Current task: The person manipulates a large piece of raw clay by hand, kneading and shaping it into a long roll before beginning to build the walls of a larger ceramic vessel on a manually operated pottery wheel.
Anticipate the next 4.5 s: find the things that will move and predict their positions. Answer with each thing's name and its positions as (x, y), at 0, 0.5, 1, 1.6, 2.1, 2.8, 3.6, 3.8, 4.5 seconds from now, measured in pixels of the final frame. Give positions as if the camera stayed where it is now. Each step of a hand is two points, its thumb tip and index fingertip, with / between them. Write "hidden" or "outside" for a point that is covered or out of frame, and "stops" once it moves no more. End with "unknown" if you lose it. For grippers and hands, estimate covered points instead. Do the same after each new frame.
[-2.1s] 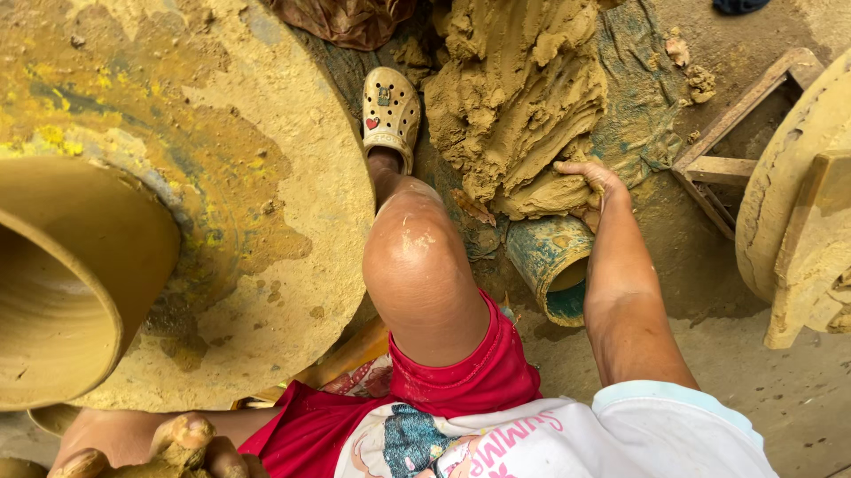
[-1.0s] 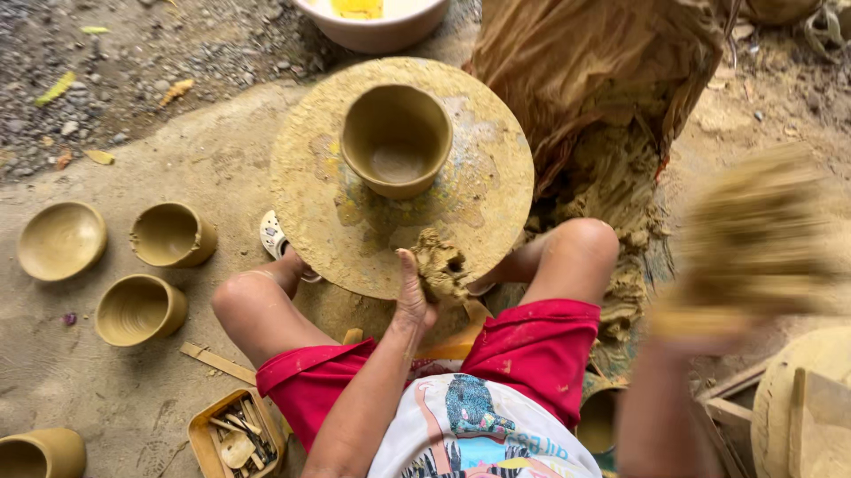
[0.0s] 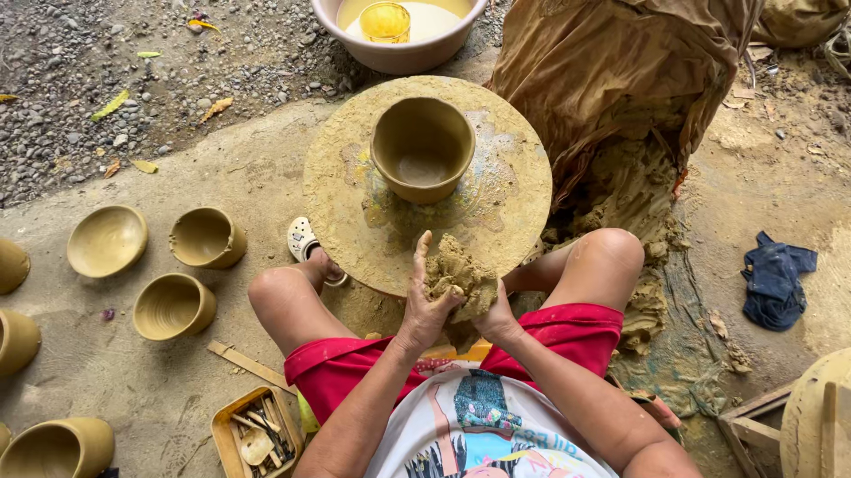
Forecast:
lump of raw clay: (460, 276) (433, 262) (450, 276) (435, 259) (431, 248) (433, 245) (449, 250) (448, 240) (394, 249)
left hand: (464, 292)/(427, 231) (380, 230)/(411, 219) (393, 232)/(445, 212) (431, 273)/(408, 210) (427, 267)/(356, 242) (429, 251)/(458, 217) (456, 275)/(436, 218) (460, 264)/(422, 210) (356, 229)/(394, 206)
right hand: (455, 299)/(457, 277) (450, 299)/(452, 273) (472, 247)/(465, 226) (435, 304)/(440, 247) (437, 257)/(436, 244) (448, 266)/(448, 237) (445, 273)/(446, 242) (444, 256)/(441, 241) (527, 222)/(560, 169)

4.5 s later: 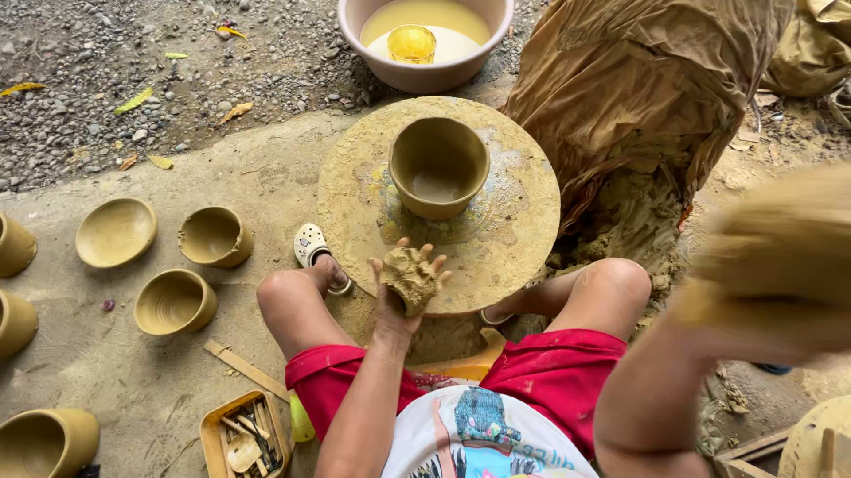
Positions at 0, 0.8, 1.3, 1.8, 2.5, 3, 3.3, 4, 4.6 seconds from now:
lump of raw clay: (410, 278) (452, 307) (445, 284) (398, 275) (474, 297) (460, 270) (447, 293) (445, 284) (456, 289)
left hand: (376, 256)/(413, 238) (444, 317)/(436, 231) (450, 289)/(396, 248) (358, 250)/(406, 224) (444, 300)/(429, 210) (464, 283)/(419, 233) (451, 273)/(438, 256) (395, 241)/(448, 226) (452, 302)/(439, 221)
right hand: (540, 261)/(572, 217) (454, 341)/(444, 281) (444, 287)/(440, 277) (557, 245)/(563, 205) (501, 342)/(468, 291) (451, 284)/(452, 266) (441, 323)/(449, 308) (497, 286)/(501, 237) (458, 308)/(464, 278)

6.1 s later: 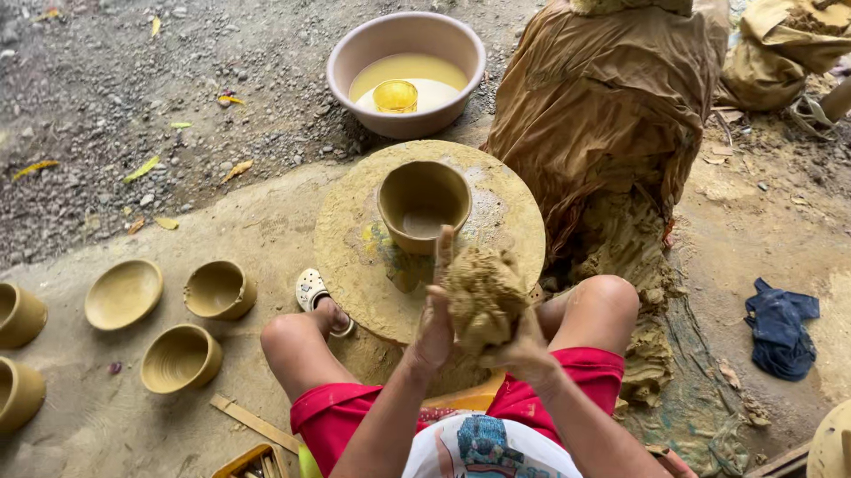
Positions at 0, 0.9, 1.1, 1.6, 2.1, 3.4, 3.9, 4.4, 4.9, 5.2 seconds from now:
lump of raw clay: (483, 295) (436, 305) (438, 313) (444, 313) (467, 291) (447, 296) (430, 289) (449, 265) (457, 275) (436, 270)
left hand: (427, 279)/(439, 233) (455, 307)/(436, 282) (434, 299)/(430, 281) (453, 303)/(445, 284) (477, 294)/(432, 239) (471, 314)/(449, 264) (461, 305)/(438, 276) (485, 324)/(441, 260) (478, 322)/(430, 251) (474, 318)/(439, 272)
right hand: (480, 351)/(486, 281) (432, 371)/(471, 295) (467, 376)/(481, 288) (435, 361)/(464, 301) (450, 342)/(489, 274) (456, 367)/(460, 285) (447, 382)/(452, 299) (431, 351)/(454, 290) (441, 355)/(448, 287) (439, 358)/(445, 293)

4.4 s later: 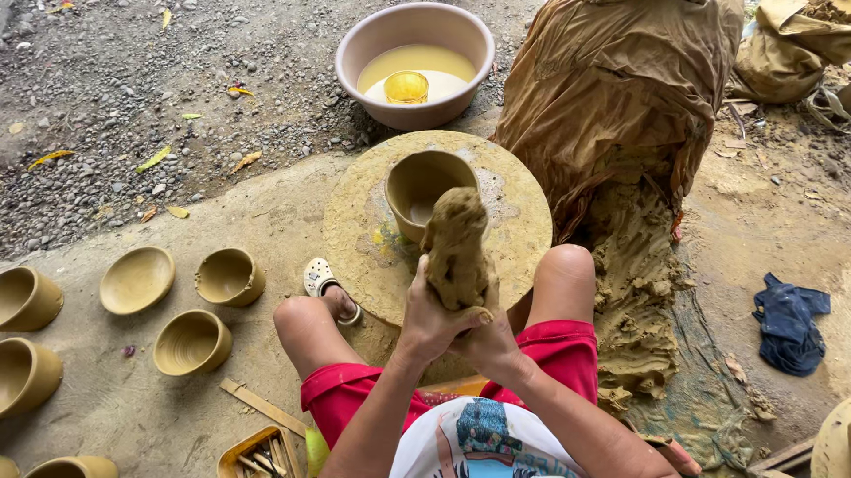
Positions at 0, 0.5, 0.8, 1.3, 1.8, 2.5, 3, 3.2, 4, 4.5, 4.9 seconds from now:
lump of raw clay: (456, 255) (464, 264) (443, 259) (485, 294) (491, 274) (508, 247) (517, 247) (514, 245) (495, 274) (480, 271) (473, 281)
left hand: (491, 313)/(449, 250) (484, 311)/(438, 240) (480, 307)/(446, 261) (494, 338)/(465, 305) (492, 349)/(471, 271) (505, 337)/(490, 273) (499, 339)/(455, 245) (507, 316)/(450, 244) (481, 357)/(446, 245) (498, 321)/(433, 234) (492, 350)/(463, 222)
right hand: (438, 340)/(461, 280) (447, 344)/(456, 277) (446, 347)/(452, 283) (477, 276)/(481, 241) (472, 285)/(479, 227) (490, 252)/(508, 207) (496, 255)/(532, 197) (490, 258)/(524, 200) (473, 280)/(490, 221) (455, 301)/(473, 219) (468, 288)/(455, 215)

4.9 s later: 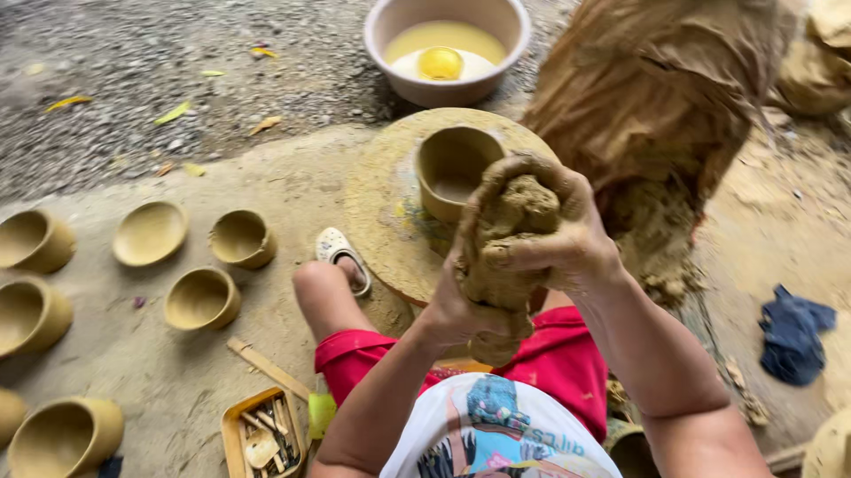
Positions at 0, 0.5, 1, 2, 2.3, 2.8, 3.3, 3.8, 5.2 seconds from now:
lump of raw clay: (505, 259) (541, 244) (596, 226) (547, 251) (560, 238) (599, 188) (539, 193) (528, 186) (523, 174)
left hand: (517, 329)/(496, 200) (517, 359)/(532, 294) (542, 349)/(540, 279) (550, 335)/(543, 253) (534, 348)/(542, 284) (492, 271)/(491, 217) (448, 229)/(463, 186) (437, 207)/(437, 196) (450, 242)/(473, 169)
right hand: (505, 264)/(498, 189) (550, 223)/(549, 149) (639, 191)/(640, 87) (537, 241)/(552, 173) (573, 207)/(595, 134) (671, 132)/(706, 113) (601, 155)/(624, 143) (594, 159)/(612, 146) (563, 129)/(578, 110)

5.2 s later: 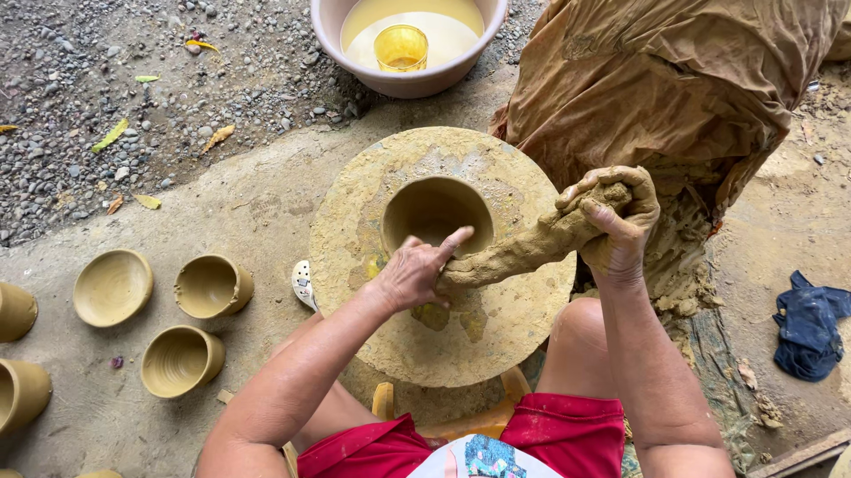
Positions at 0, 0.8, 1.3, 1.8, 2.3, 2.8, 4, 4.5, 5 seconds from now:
lump of raw clay: (535, 244) (531, 225) (529, 207) (512, 222) (507, 240) (504, 234) (486, 241) (480, 243) (478, 241)
left hand: (449, 306)/(470, 225) (461, 290)/(474, 207) (486, 286)/(478, 193) (434, 293)/(382, 269) (408, 270)/(366, 237) (461, 281)/(483, 208) (451, 300)/(475, 199) stops
right hand: (588, 207)/(608, 178) (575, 171)/(592, 145) (559, 151)/(575, 125) (563, 149)/(581, 125) (557, 180)/(580, 158) (545, 182)/(566, 164) (527, 197)/(543, 187) (519, 201)/(534, 188) (514, 205)/(530, 189)

